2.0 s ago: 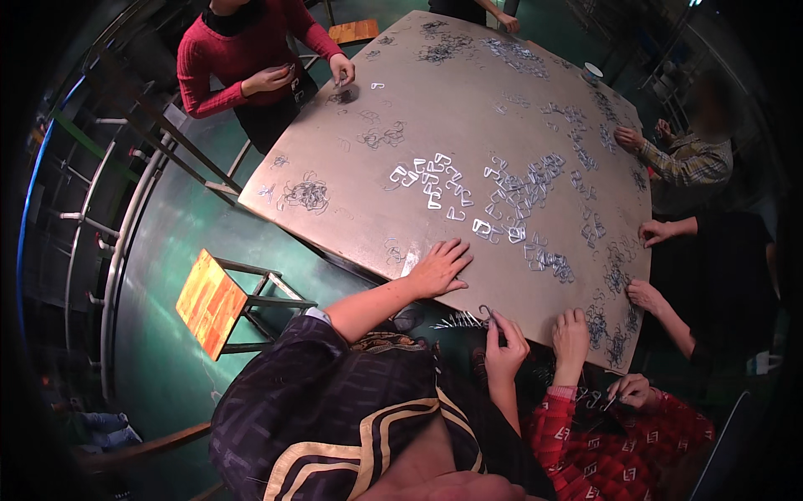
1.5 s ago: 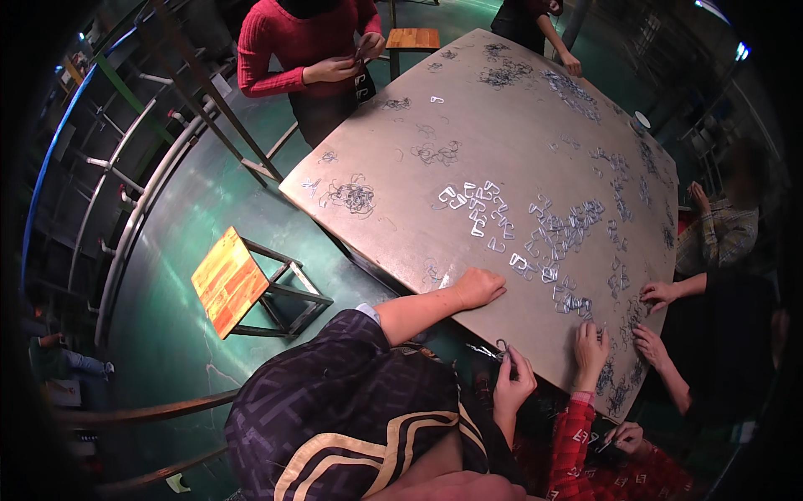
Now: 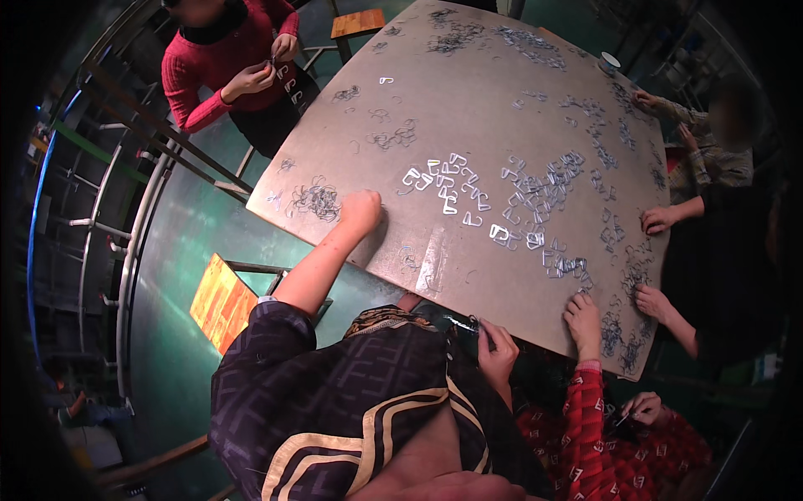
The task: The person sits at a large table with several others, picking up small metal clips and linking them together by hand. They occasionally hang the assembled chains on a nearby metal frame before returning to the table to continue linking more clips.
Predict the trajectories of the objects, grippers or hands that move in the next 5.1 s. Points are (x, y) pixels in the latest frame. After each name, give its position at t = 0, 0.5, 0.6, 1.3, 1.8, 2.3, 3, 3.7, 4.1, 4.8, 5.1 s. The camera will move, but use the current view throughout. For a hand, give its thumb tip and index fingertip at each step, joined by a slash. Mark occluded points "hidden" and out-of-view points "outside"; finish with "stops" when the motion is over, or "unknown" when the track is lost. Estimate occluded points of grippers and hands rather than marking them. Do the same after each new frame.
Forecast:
chain of linked metal clips and wire hooks: (463, 322) (467, 327) (466, 328) (465, 322) (474, 321) (478, 325) (502, 335) (496, 336) (492, 337) (510, 332) (505, 334)
flat silver metal clip: hidden hidden hidden hidden hidden hidden hidden (582, 267) (575, 260) (546, 326) (538, 338)
thin dark wire hook: hidden hidden hidden hidden (444, 246) (468, 266) (502, 323) hidden hidden hidden hidden
left hand: (374, 207)/(373, 209) (421, 298)/(419, 292) (425, 299)/(422, 293) (361, 218)/(360, 220) (441, 257)/(438, 255) (464, 277)/(460, 275) (495, 326)/(497, 319) (496, 343)/(500, 337) (490, 343)/(495, 337) (506, 341)/(512, 333) (506, 341)/(512, 334)
right hand: (484, 331)/(483, 321) (484, 332)/(484, 322) (484, 332)/(484, 322) (482, 329)/(486, 313) (484, 330)/(490, 313) (483, 334)/(492, 316) (502, 340)/(521, 325) (532, 318)/(542, 308) (553, 257)/(570, 263) (528, 331)/(549, 311) (518, 339)/(543, 321)

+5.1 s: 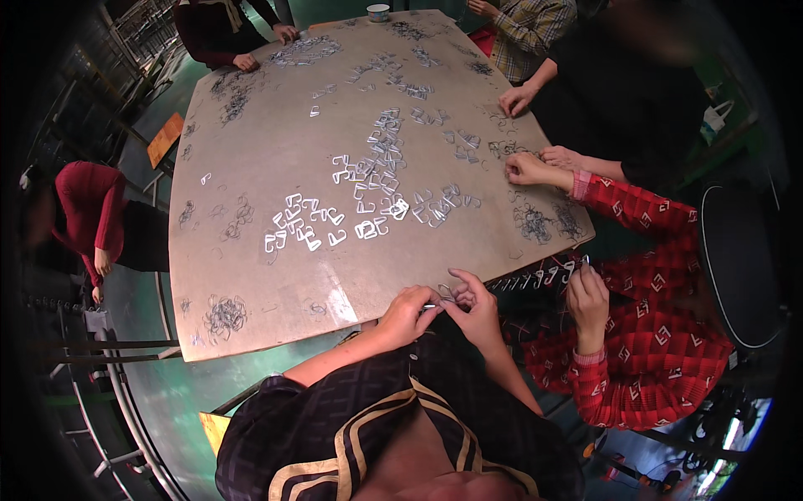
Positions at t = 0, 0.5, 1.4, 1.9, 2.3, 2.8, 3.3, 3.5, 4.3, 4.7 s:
chain of linked metal clips and wire hooks: (429, 307) (434, 302) (434, 314) (431, 317) (429, 317) (424, 319) (413, 319) (409, 321) (391, 322) (386, 322)
small heap of silver metal clips: (301, 223) (301, 223) (301, 223) (351, 236) stops
thin dark wire hook: hidden hidden hidden hidden hidden hidden (300, 234) (316, 242) (380, 313) (382, 320)
left hand: (436, 311)/(435, 302) (435, 313)/(431, 305) (310, 229)/(285, 219) (287, 215)/(274, 205) (249, 220)/(249, 216) (270, 233)/(274, 224) (301, 243)/(300, 245) (315, 255)/(315, 255) (379, 321)/(374, 315) (383, 329)/(377, 323)
right hand: (443, 302)/(451, 271) (442, 306)/(444, 285) (443, 319)/(446, 305) (443, 322)/(446, 310) (442, 324)/(444, 312) (436, 327)/(438, 313) (424, 326)/(424, 311) (420, 328)/(420, 312) (398, 326)/(397, 300) (394, 330)/(388, 303)

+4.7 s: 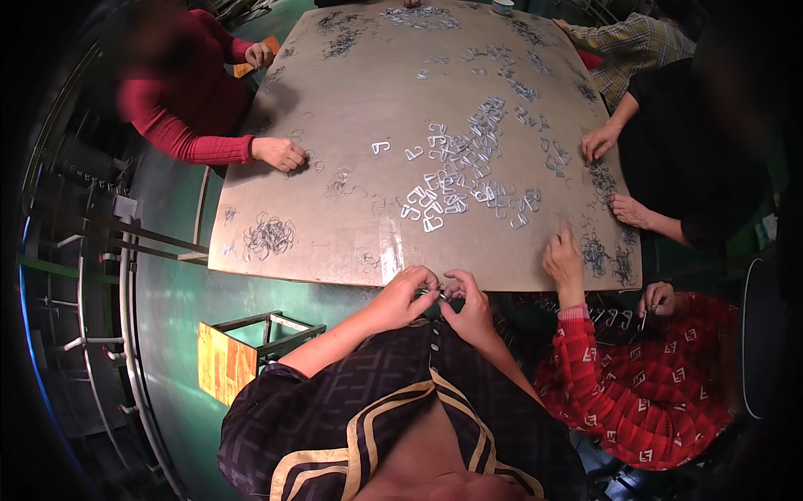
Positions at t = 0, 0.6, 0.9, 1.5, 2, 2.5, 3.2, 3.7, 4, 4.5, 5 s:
chain of linked metal clips and wire hooks: (439, 292) (421, 306) (417, 307) (423, 297) (426, 293) (443, 292) (455, 291) (461, 284) (469, 283) (453, 293) (431, 305)
flat silver metal clip: (433, 223) (433, 223) (432, 219) (435, 274) (430, 288) hidden hidden hidden hidden hidden hidden
thin dark wire hook: hidden hidden hidden hidden hidden hidden (393, 215) (454, 280) (465, 278) hidden hidden
left hand: (434, 297)/(431, 289) (431, 309)/(426, 303) (428, 314)/(423, 308) (429, 301)/(424, 295) (411, 275)/(407, 268) (368, 208)/(366, 204) (395, 224)/(390, 221) (456, 298)/(451, 290) (463, 298)/(456, 290) (460, 299)/(453, 294) (447, 309)/(440, 306)
right hand: (442, 303)/(448, 274) (451, 258)/(461, 243) (432, 227)/(449, 214) (440, 288)/(434, 263) (444, 293)/(444, 273) (458, 292)/(457, 284) (467, 291)/(468, 282) (471, 287)/(477, 278) (473, 288)/(478, 277) (490, 252)/(493, 241) (493, 196)/(488, 192)

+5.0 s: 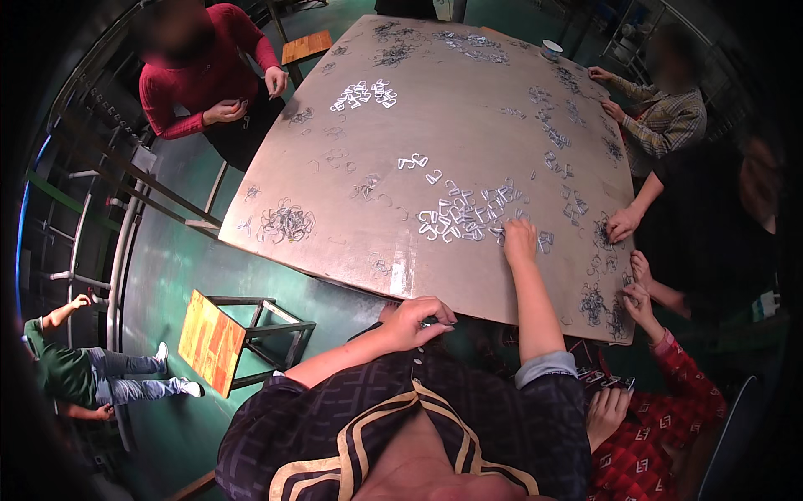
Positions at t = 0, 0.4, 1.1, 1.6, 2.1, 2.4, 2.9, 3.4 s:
chain of linked metal clips and wire hooks: (433, 322) (439, 308) (438, 303) (433, 312) (434, 309) (432, 309) (428, 307) (437, 309)
flat silver metal clip: (516, 220) (468, 269) (453, 292) (447, 308) hidden hidden hidden hidden
left hand: (447, 328)/(441, 324) (450, 315)/(445, 308) (444, 311)/(442, 302) (422, 226)/(420, 225) (354, 222)/(353, 216) (422, 312)/(429, 303) (403, 220)/(403, 217) (404, 217)/(402, 217)
right hand: (508, 232)/(504, 227) (469, 276)/(470, 276) (457, 300)/(463, 301) (454, 317)/(461, 317) (446, 319)/(453, 317) (437, 319)/(442, 315) stops

